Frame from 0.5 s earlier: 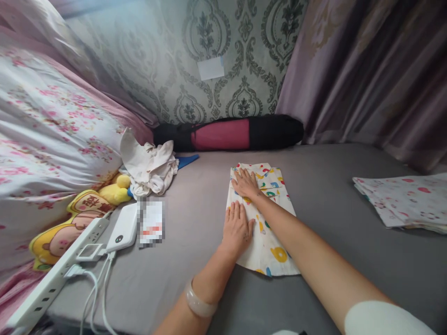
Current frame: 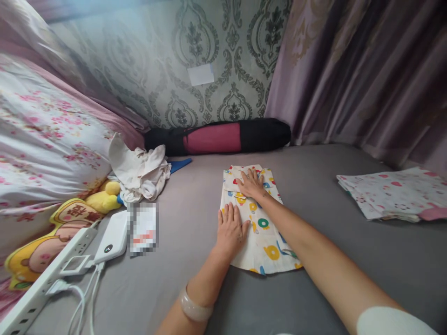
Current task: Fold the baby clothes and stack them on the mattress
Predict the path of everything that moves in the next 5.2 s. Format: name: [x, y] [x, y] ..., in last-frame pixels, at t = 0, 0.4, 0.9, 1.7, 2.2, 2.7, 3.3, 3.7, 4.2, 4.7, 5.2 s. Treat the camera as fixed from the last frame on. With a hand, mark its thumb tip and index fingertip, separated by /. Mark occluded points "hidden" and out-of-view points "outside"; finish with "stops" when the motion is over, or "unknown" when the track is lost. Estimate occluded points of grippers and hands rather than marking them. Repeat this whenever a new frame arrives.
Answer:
white baby shirt with colorful letters: [254, 219] [254, 219] [254, 219] [257, 218] [257, 218] [255, 205] [254, 202] stops
left hand: [248, 221]/[236, 206] [248, 221]/[236, 206] [256, 227]/[243, 209] [239, 275]/[240, 242] [217, 257]/[237, 248] [223, 232]/[226, 232] [222, 224]/[220, 218] [233, 215]/[231, 201] [251, 217]/[248, 201] [250, 214]/[243, 198] [248, 215]/[239, 198]
right hand: [237, 179]/[242, 171] [242, 177]/[243, 171] [264, 214]/[263, 198] [292, 267]/[282, 249] [308, 255]/[282, 242] [294, 235]/[283, 233] [292, 224]/[291, 227] [277, 214]/[270, 203] [253, 215]/[249, 201] [256, 211]/[255, 196] [259, 211]/[259, 195]

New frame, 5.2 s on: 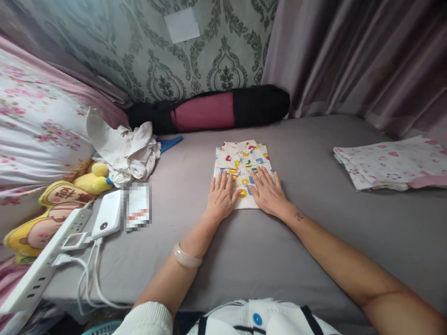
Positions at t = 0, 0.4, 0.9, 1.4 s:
left hand: [239, 190]/[231, 175] [236, 191]/[226, 177] [243, 197]/[239, 183] [244, 199]/[242, 185]
right hand: [250, 186]/[252, 171] [254, 184]/[258, 171] [247, 195]/[244, 180] [247, 198]/[243, 183]

